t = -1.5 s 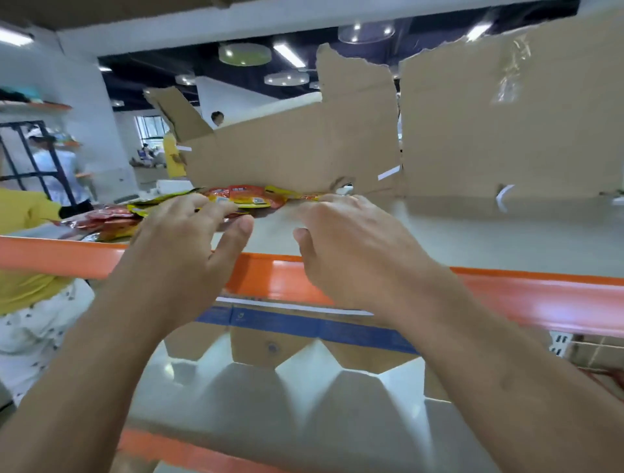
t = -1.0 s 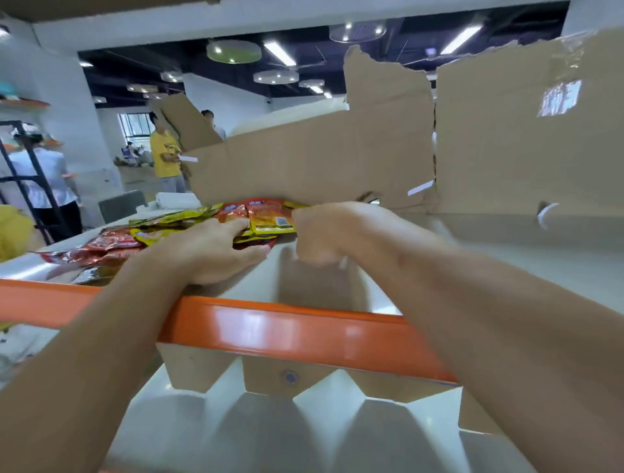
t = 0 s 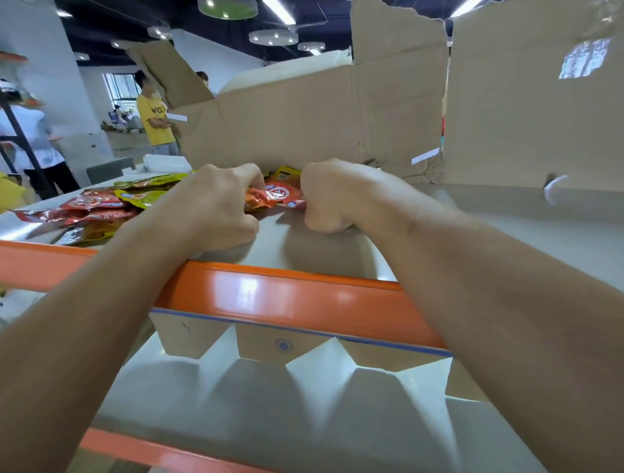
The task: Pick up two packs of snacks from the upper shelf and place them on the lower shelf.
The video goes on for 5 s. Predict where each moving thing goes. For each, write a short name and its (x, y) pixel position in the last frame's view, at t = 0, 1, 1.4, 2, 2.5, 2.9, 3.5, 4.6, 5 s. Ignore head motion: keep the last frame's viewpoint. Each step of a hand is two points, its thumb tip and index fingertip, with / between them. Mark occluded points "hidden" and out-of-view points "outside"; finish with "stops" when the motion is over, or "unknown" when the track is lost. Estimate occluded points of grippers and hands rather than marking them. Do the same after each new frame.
red KONCHEW snack pack: (255, 199) (357, 229) (483, 448) outside outside outside outside outside outside
red KONCHEW snack pack: (285, 195) (418, 347) (528, 472) outside outside outside outside outside outside
left hand: (250, 216)/(265, 184) (336, 228)/(331, 211) (428, 423)/(423, 391) outside outside outside outside outside outside

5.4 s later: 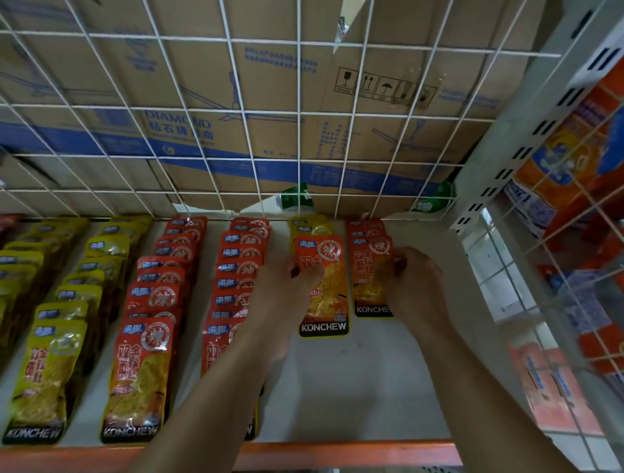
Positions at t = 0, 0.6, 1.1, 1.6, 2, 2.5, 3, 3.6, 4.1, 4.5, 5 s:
red KONCHEW snack pack: (322, 286) (350, 289) (375, 289) (376, 285) (375, 285) (376, 286) (390, 270) (390, 270) hidden hidden hidden
red KONCHEW snack pack: (371, 276) (383, 275) (371, 242) (371, 242) (371, 242) (371, 242) hidden hidden hidden hidden hidden
left hand: (324, 264)/(329, 260) (348, 266)/(355, 263) (364, 270)/(364, 281) (359, 272)/(360, 283) (358, 274)/(360, 282) (359, 271)/(363, 288) (184, 295)/(172, 254) outside outside outside unknown
right hand: (384, 255)/(386, 251) (396, 255)/(396, 246) (391, 274)/(387, 262) (394, 266)/(394, 258) (392, 268)/(388, 259) (399, 271)/(399, 250) (262, 291)/(275, 234) outside outside outside unknown

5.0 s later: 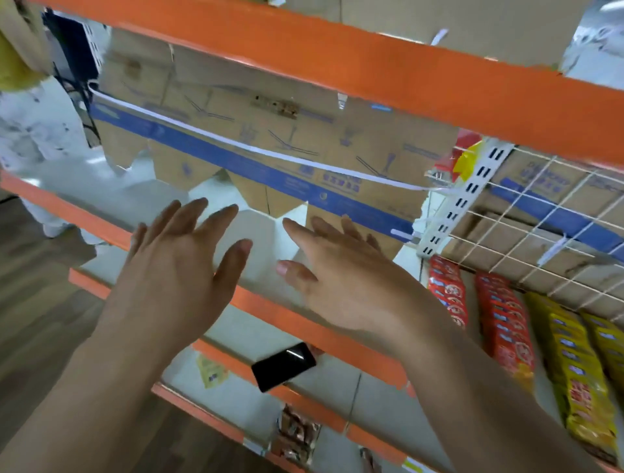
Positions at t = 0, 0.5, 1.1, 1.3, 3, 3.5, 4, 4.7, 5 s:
yellow KONCHEW snack pack: hidden hidden hidden outside hidden hidden (225, 220) (461, 357) (522, 383)
yellow KONCHEW snack pack: hidden hidden hidden outside outside (220, 113) (282, 242) (532, 415) (620, 444)
left hand: (246, 241)/(228, 214) (93, 61)/(117, 48) outside outside unknown
right hand: (277, 258)/(283, 215) (148, 98)/(181, 100) outside outside outside unknown

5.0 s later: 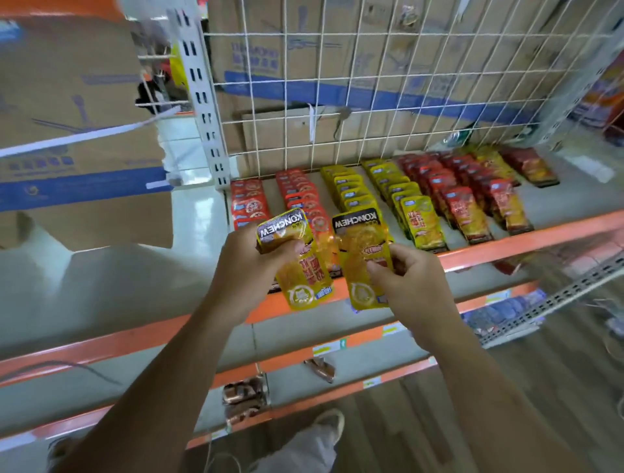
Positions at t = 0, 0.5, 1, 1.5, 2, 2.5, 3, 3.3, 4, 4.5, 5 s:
yellow KONCHEW snack pack: (296, 259) (392, 202) (418, 182) (464, 180) (491, 165) (497, 160) (501, 156) (501, 154) (523, 170) stops
yellow KONCHEW snack pack: (365, 258) (437, 209) (477, 175) (515, 170) (525, 165) (522, 163) (511, 171) (509, 169) (523, 140) stops
left hand: (302, 244)/(295, 236) (395, 189)/(393, 184) (413, 177)/(404, 155) (460, 183)/(447, 167) (489, 170)/(477, 155) (499, 161)/(489, 150) (502, 158)/(498, 147) (501, 157)/(497, 146) (527, 164)/(531, 164) (525, 169)/(535, 169) (524, 167)/(528, 171)
right hand: (365, 263)/(367, 272) (431, 211)/(431, 204) (468, 174)/(477, 144) (507, 173)/(514, 156) (518, 172)/(517, 156) (516, 169)/(520, 152) (512, 174)/(507, 167) (509, 174)/(507, 170) (521, 166)/(515, 154) (519, 168)/(512, 160) (516, 168)/(508, 161)

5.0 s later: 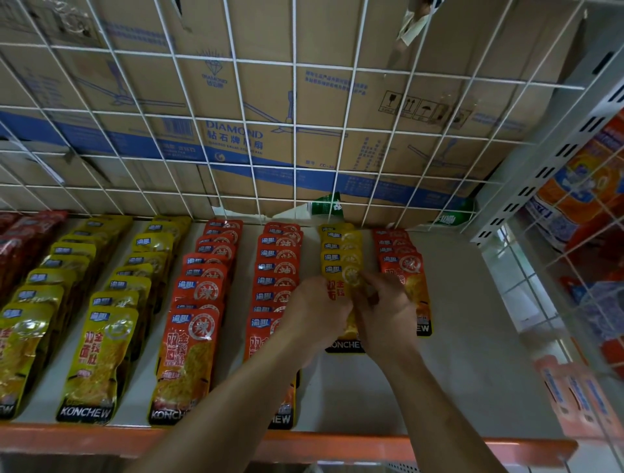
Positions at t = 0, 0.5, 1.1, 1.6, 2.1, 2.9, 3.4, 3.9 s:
yellow KONCHEW snack pack: (345, 297) (342, 315) stops
left hand: (348, 297)/(350, 306) (261, 247)/(259, 220) outside unknown
right hand: (358, 288)/(356, 271) (319, 257)/(321, 224) outside outside unknown

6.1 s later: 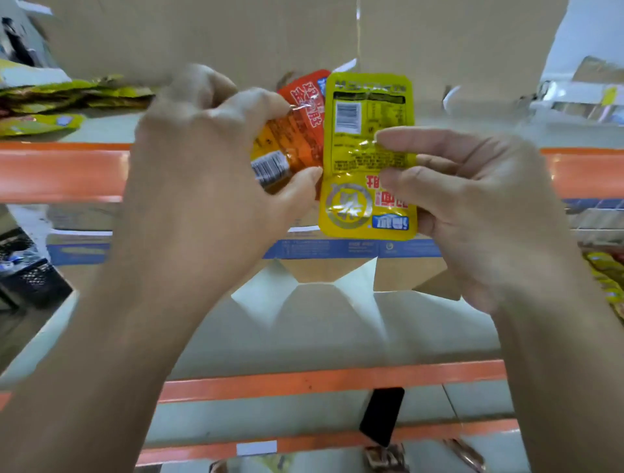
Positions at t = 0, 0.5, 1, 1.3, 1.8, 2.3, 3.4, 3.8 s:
red-orange KONCHEW snack pack: hidden (377, 324) (505, 354) (593, 365) outside outside outside outside
yellow KONCHEW snack pack: (369, 156) (460, 366) (618, 404) outside outside outside outside outside
right hand: (374, 181)/(370, 144) (443, 366)/(457, 322) (573, 405)/(583, 371) outside outside outside outside outside

